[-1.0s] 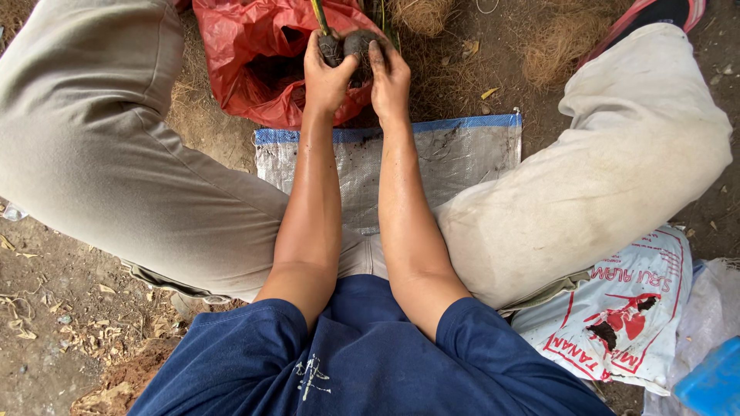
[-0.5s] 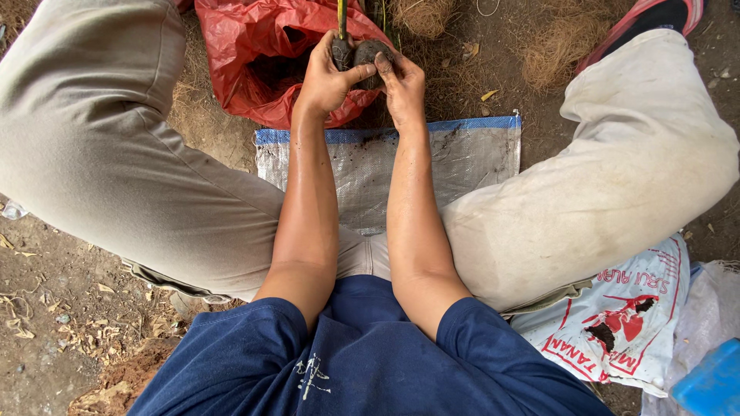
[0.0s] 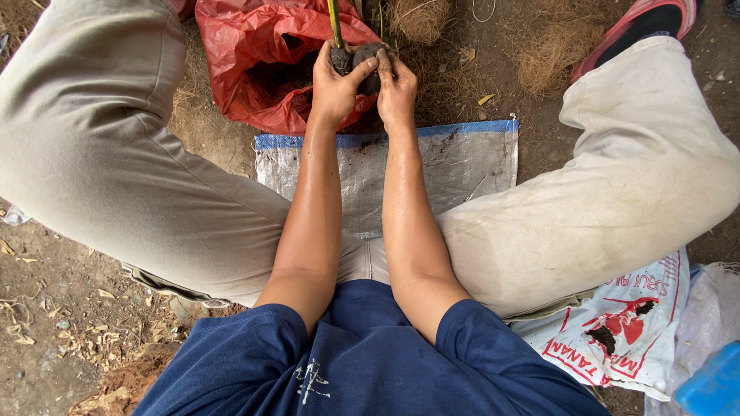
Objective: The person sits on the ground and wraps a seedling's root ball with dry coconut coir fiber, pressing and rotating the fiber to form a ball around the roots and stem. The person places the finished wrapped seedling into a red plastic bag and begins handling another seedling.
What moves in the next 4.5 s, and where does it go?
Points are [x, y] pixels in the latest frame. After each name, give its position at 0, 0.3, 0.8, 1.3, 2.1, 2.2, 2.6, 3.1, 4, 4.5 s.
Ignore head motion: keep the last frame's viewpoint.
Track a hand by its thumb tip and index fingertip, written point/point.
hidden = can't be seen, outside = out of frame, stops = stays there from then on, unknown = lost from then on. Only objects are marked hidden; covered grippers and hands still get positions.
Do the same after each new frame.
green seedling with root ball: [339, 53] [336, 51] [324, 45] [356, 51] [354, 52] [359, 53] [373, 54] [383, 50] [428, 56] [436, 63]
dark round soil ball: [369, 64] [367, 59] [362, 80] [304, 70] stops
small dark soil clump: hidden hidden [340, 33] [374, 52] [405, 49] [402, 49] [388, 57] hidden hidden hidden
left hand: [376, 57]/[355, 48] [369, 56]/[350, 43] [348, 44]/[333, 36] [374, 62]/[366, 46] [337, 29]/[363, 36] [342, 28]/[372, 31] [368, 46]/[374, 20] [374, 43]/[381, 28] [410, 64]/[411, 57] [392, 48]/[373, 57]
right hand: [379, 43]/[371, 35] [380, 43]/[373, 32] [372, 53]/[369, 49] [395, 36]/[370, 49] [403, 48]/[406, 41] [400, 51]/[405, 43] [378, 57]/[389, 57] [392, 45]/[401, 34] [412, 29]/[417, 20] [428, 34]/[420, 55]

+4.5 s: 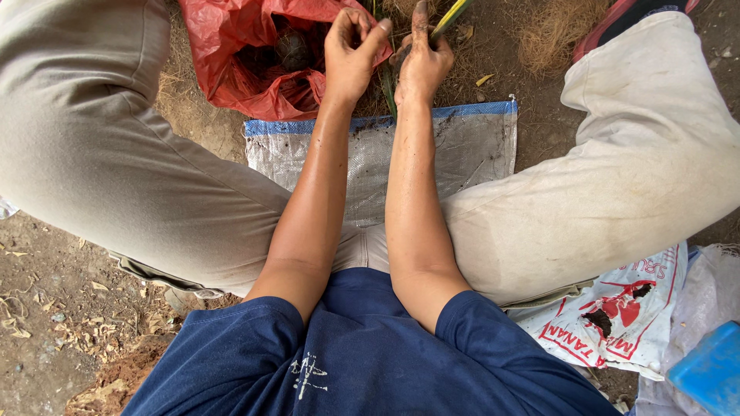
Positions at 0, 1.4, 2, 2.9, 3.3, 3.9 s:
green seedling with root ball: [432, 38] [390, 29] [340, 33] [361, 39] [363, 40] [352, 39]
left hand: [385, 22]/[365, 32] [407, 29]/[403, 21] [366, 15]/[358, 36] [344, 21]/[362, 9] [348, 22]/[362, 36] [337, 14]/[349, 8]
right hand: [423, 6]/[415, 29] [480, 36]/outside [449, 18]/outside [392, 5]/outside [376, 14]/[356, 0] [351, 14]/outside

